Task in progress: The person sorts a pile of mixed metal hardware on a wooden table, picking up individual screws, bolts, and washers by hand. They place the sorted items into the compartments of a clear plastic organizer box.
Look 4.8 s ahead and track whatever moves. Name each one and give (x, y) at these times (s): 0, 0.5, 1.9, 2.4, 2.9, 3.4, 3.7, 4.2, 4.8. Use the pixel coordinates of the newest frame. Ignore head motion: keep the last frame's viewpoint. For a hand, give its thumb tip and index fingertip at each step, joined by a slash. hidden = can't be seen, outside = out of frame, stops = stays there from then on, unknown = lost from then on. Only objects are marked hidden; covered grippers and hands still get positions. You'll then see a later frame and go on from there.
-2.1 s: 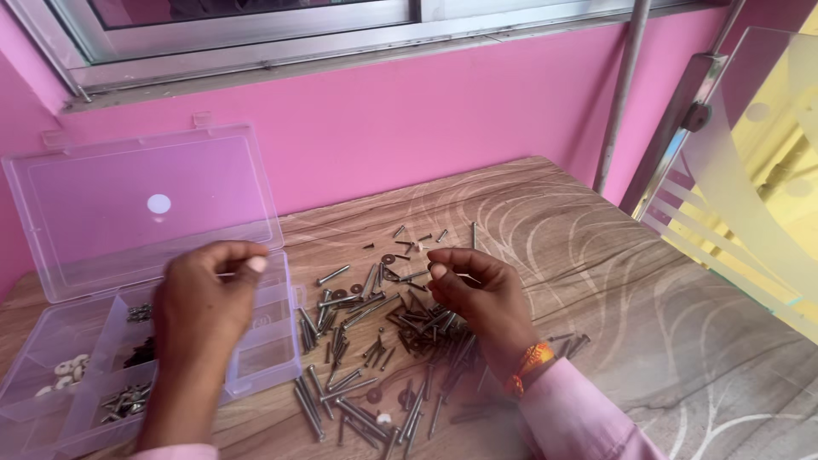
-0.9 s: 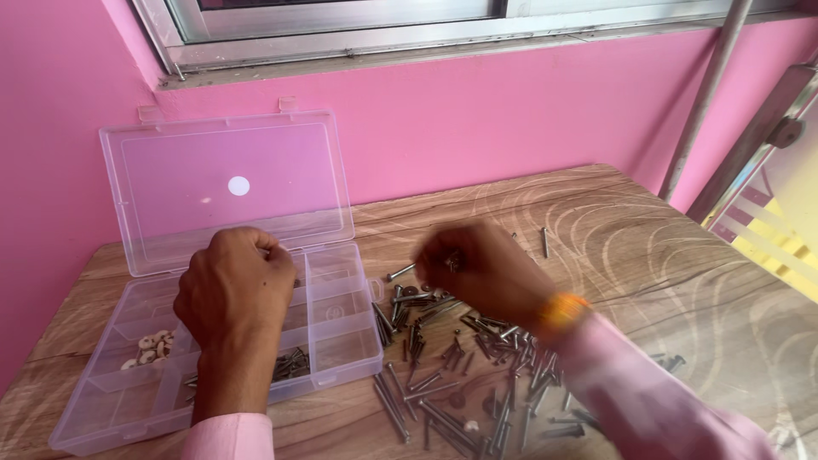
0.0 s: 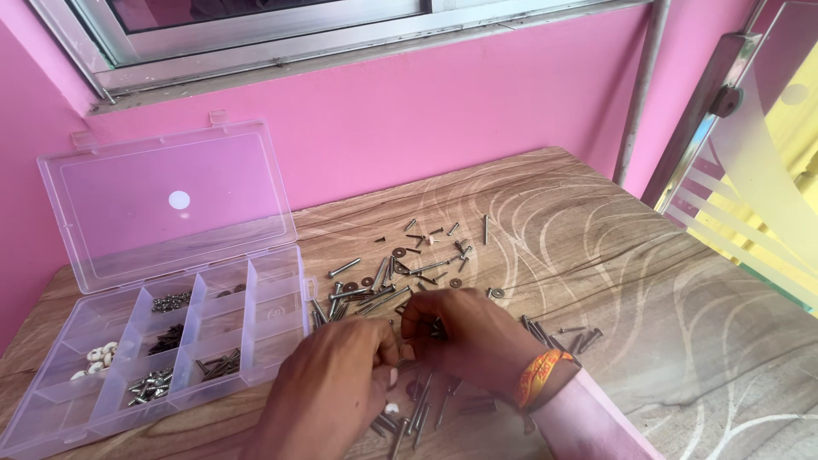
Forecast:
small steel washer: (388, 380) (388, 380) (388, 380) (392, 338) (396, 298) (399, 259) (407, 257) (409, 262) (409, 264)
small dark washer: (414, 388) (414, 388) (414, 388) (425, 338) (434, 293) (443, 252) (448, 252) stops
left hand: (391, 377)/(383, 371) (355, 375)/(374, 354) (377, 369)/(382, 352) (374, 382)/(386, 332) (397, 277)/(398, 261) (391, 265)/(399, 245) (387, 253)/(406, 245) (386, 257)/(408, 249) (393, 265)/(406, 251)
right hand: (422, 350)/(420, 343) (426, 371)/(429, 373) (422, 349)/(425, 345) (430, 395)/(434, 380) (449, 266)/(447, 256) (474, 236)/(444, 240) (484, 225)/(449, 238) (490, 223)/(451, 238) (491, 221)/(450, 234)

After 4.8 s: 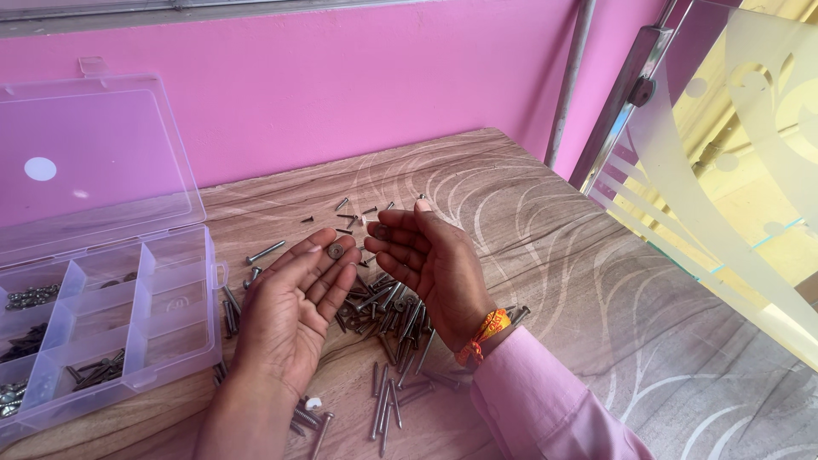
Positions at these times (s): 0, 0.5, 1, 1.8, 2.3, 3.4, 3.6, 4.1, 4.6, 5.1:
left hand: (315, 252)/(331, 236) (300, 244)/(328, 236) (302, 248)/(326, 238) (302, 250)/(331, 241) (332, 263)/(333, 241) (71, 269)/(62, 257) (66, 280)/(71, 268) (75, 262)/(73, 266) (100, 214)/(91, 198) (295, 327)/(308, 284)
right hand: (427, 203)/(383, 217) (429, 202)/(384, 216) (420, 206)/(376, 229) (420, 207)/(374, 230) (412, 215)/(371, 233) (319, 263)/(314, 251) (180, 247)/(176, 241) (91, 263)/(97, 252) (349, 245)/(347, 235) (377, 274)/(362, 263)

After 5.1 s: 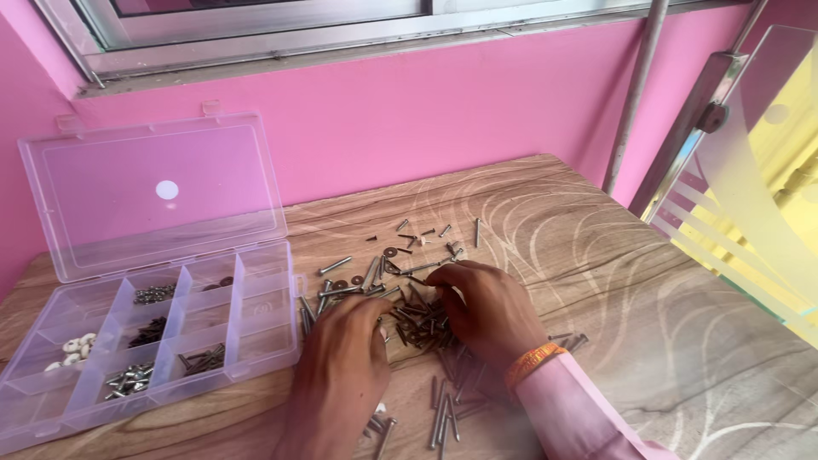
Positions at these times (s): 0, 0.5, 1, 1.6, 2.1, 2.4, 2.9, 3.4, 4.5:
left hand: (374, 334)/(385, 296) (387, 344)/(392, 326) (366, 331)/(373, 323) (380, 346)/(378, 326) (391, 352)/(382, 333) (391, 355)/(379, 335) (391, 347)/(382, 332) (363, 343)/(372, 309) (380, 330)/(377, 308)
right hand: (447, 290)/(432, 279) (445, 315)/(418, 309) (437, 333)/(419, 334) (426, 344)/(424, 334) (423, 340)/(420, 333) (426, 339)/(426, 327) (420, 329)/(410, 321) (419, 322)/(416, 315) (428, 304)/(413, 294)

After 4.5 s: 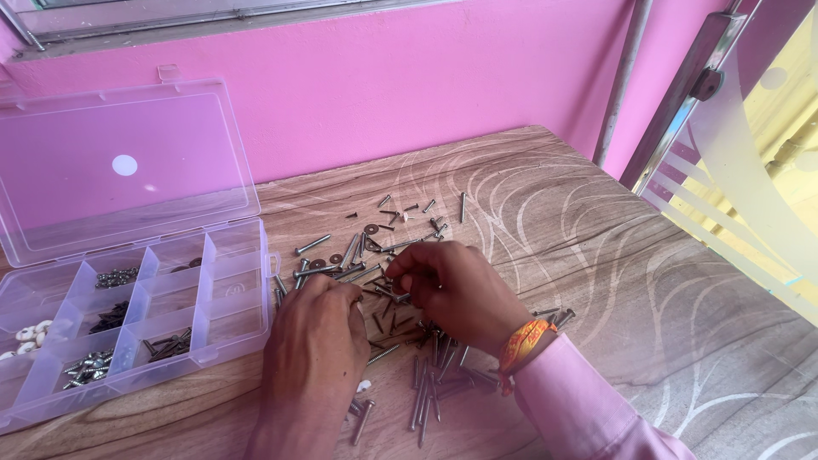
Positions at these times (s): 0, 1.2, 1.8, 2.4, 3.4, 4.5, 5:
left hand: (356, 312)/(354, 289) (360, 320)/(355, 302) (360, 273)/(362, 264) (366, 249)/(362, 230) (332, 241)/(359, 235) stops
right hand: (407, 284)/(393, 274) (407, 262)/(401, 263) (411, 256)/(400, 246) (434, 230)/(426, 220) (452, 213)/(421, 222) stops

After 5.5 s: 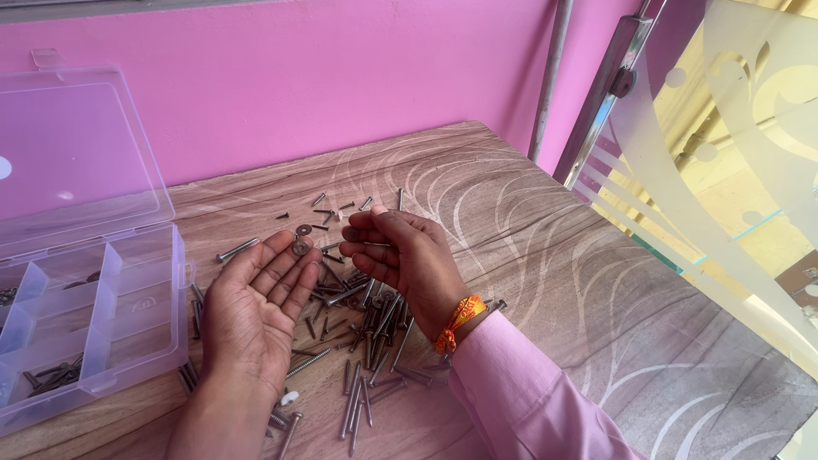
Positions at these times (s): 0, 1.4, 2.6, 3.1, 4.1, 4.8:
wide rusty washer: hidden (227, 267) (227, 267) hidden hidden (269, 238)
left hand: (258, 246)/(289, 239) (17, 265)/(21, 261) (48, 268)/(12, 268) (56, 246)/(57, 246) (66, 248)/(71, 249) (245, 249)/(254, 234)
right hand: (383, 211)/(352, 221) (328, 261)/(327, 254) (257, 218)/(260, 218) (260, 261)/(270, 257) (253, 272)/(263, 267) (271, 240)/(278, 254)

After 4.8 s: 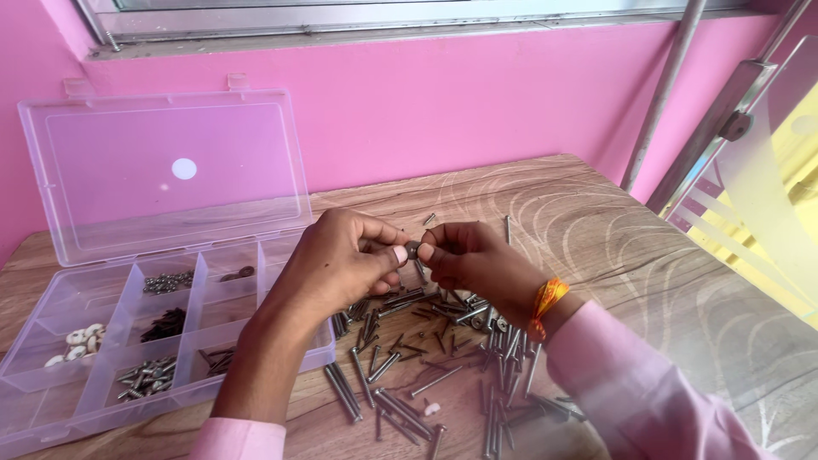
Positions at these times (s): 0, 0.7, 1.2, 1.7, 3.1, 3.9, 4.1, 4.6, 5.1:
wide rusty washer: (412, 249) (376, 250) (404, 254) (433, 259) (436, 262) (437, 263) (438, 263) (461, 273) (230, 247)
small rusty washer: hidden (444, 230) hidden hidden (486, 256) (482, 260) (482, 258) (476, 247) hidden
left hand: (399, 257)/(402, 244) (376, 250)/(374, 253) (475, 270)/(469, 265) (433, 263)/(432, 245) (415, 250)/(435, 252) unknown
right hand: (417, 251)/(420, 265) (453, 226)/(449, 239) (470, 267)/(468, 270) (507, 249)/(500, 241) (532, 227)/(486, 238) (526, 230)/(482, 240) (527, 228)/(483, 240) (490, 253)/(480, 248) (494, 260)/(486, 256)

